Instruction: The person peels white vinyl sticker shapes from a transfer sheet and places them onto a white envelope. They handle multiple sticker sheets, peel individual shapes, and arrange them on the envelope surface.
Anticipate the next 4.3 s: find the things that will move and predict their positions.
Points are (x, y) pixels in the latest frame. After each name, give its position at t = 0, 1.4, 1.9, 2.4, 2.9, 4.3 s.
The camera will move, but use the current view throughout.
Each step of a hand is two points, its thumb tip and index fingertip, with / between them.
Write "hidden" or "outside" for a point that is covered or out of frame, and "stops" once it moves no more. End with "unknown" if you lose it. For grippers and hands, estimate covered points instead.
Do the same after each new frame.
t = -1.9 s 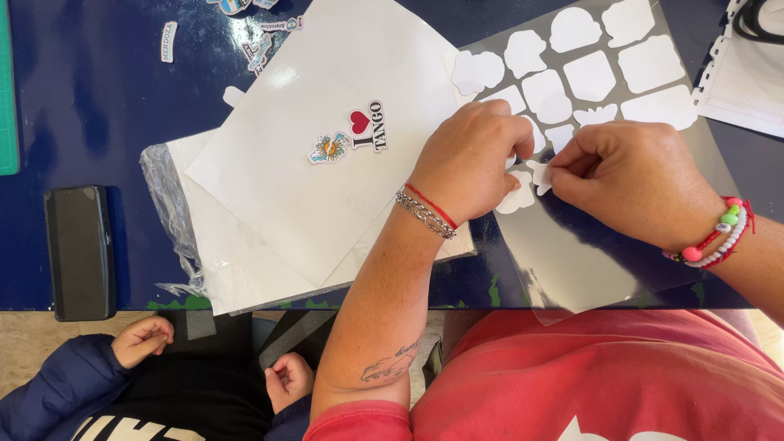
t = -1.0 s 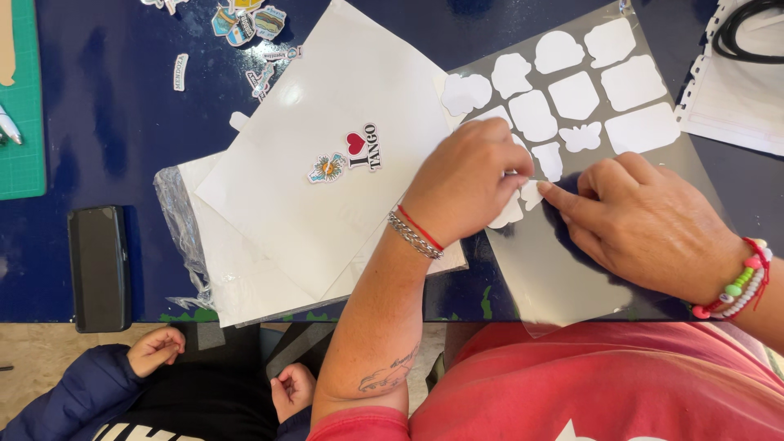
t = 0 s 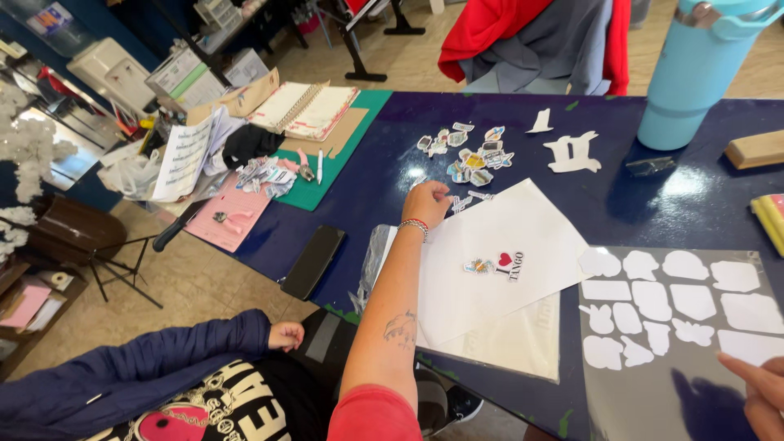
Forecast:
small oblong white sticker: hidden (437, 214) (498, 205) (701, 318) (687, 351) (697, 355)
left hand: (452, 198)/(447, 190) (438, 218)/(430, 211) (496, 195)/(495, 191) (680, 303)/(681, 296) (666, 294)/(662, 289) (684, 367)/(685, 363)

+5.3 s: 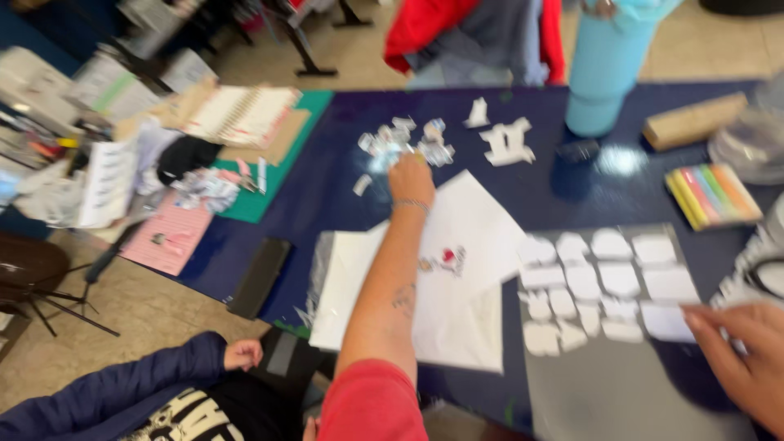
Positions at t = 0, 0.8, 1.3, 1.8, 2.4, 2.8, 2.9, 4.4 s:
large scalloped white sticker: hidden (701, 333) (756, 333) (692, 354) (691, 354) (696, 351) stops
left hand: (428, 170)/(423, 164) (675, 320)/(676, 309) (665, 354)/(679, 333) (651, 325)/(670, 311) (651, 327)/(667, 306) (655, 334)/(675, 308) (656, 333)/(676, 308) (410, 167)/(406, 167)
right hand: (694, 317)/(692, 308) (732, 343)/(719, 322) outside (720, 357)/(714, 332) (717, 356)/(720, 330) (715, 352)/(725, 326) (717, 351)/(728, 325) (767, 345)/(761, 332)

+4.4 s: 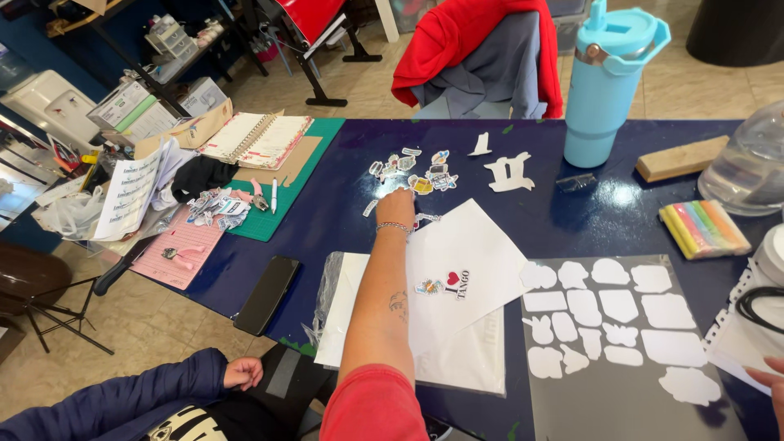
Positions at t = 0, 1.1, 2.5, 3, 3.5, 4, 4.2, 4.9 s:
round white sticker: hidden (667, 336) (644, 383) (657, 380) (650, 388) (647, 384) (646, 384) (638, 374)
hexagonal white sticker: hidden (626, 316) (615, 320) (601, 342) (600, 335) (598, 337) (598, 337) (610, 340)
left hand: (413, 196)/(409, 196) (626, 316)/(626, 296) (608, 318)/(612, 298) (598, 337)/(596, 331) (601, 330)/(597, 325) (598, 332)/(597, 326) (598, 332)/(596, 325) (602, 333)/(611, 323)
right hand: (764, 370)/(758, 358) (689, 346)/(687, 328) (664, 391)/(655, 377) (693, 397)/(678, 383) (664, 379)/(655, 372) (661, 372)/(652, 358) (660, 375)/(655, 359) (663, 400)/(653, 366)

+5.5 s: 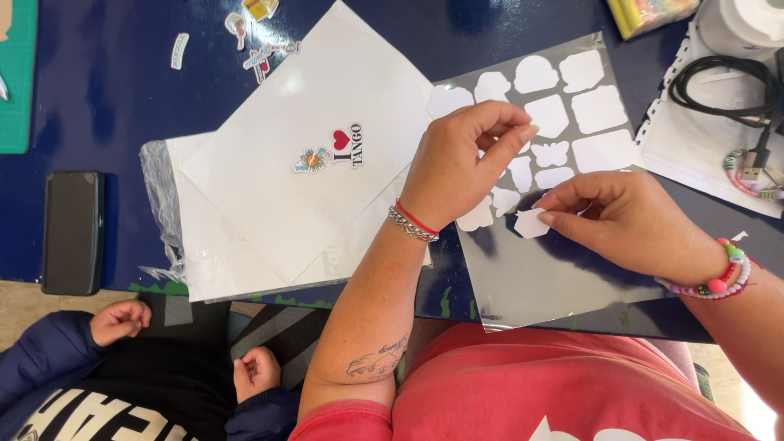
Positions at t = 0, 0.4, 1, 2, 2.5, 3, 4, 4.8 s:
left hand: (529, 135)/(527, 126) (533, 136)/(525, 122) (535, 139)/(527, 122) (534, 140)/(527, 120) (279, 51)/(282, 34) (232, 22)/outside (249, 27)/(227, 13) (248, 36)/(226, 33)
right hand: (551, 220)/(544, 212) (535, 222)/(532, 216) (532, 222)/(536, 210) (553, 253)/(542, 226) unknown

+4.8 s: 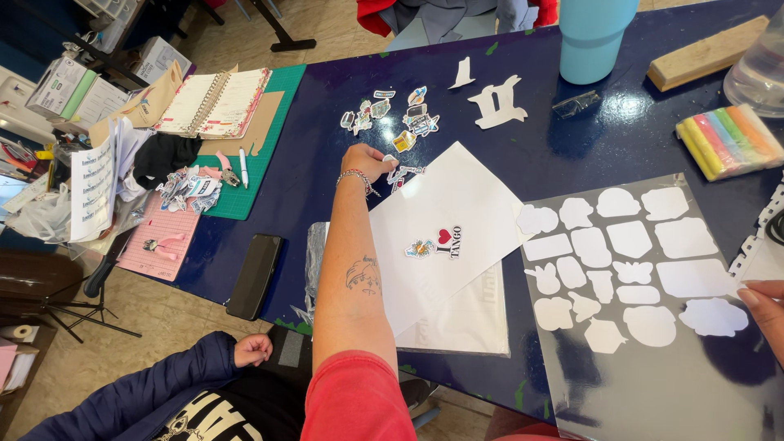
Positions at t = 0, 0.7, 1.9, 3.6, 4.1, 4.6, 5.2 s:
guitar-shaped sticker: (390, 160) (568, 380) (575, 372) (570, 364) (553, 347) stops
squarish yellow sticker with white back: (404, 141) (404, 141) (404, 141) (404, 141) (399, 143) (393, 155) (728, 356)
left hand: (396, 167)/(382, 163) (571, 400)/(582, 407) (562, 395)/(545, 388) (557, 399)/(545, 349) (404, 152)/(399, 135) (399, 156)/(385, 149) (684, 379)/(709, 382)
right hand: (745, 295)/(745, 295) (608, 392)/(584, 358) (580, 367)/(575, 359) (640, 378)/(637, 360) unknown

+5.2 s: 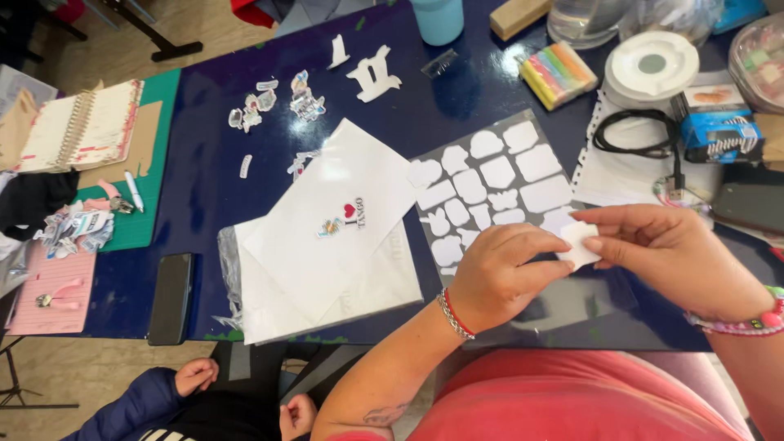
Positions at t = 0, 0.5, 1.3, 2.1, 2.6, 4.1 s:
squarish yellow sticker with white back: (578, 244) (587, 261) (591, 257) (604, 254) (608, 265) (608, 265)
left hand: (551, 273)/(565, 269) (473, 276)/(466, 266) (455, 288)/(444, 277) (376, 260)/(374, 245) (326, 122)/(305, 103) (439, 285)/(435, 266)
right hand: (592, 245)/(575, 221) (608, 256)/(602, 255) (607, 252)/(608, 249) (616, 244)/(633, 239) (611, 230)/(626, 225) (577, 273)/(572, 267)

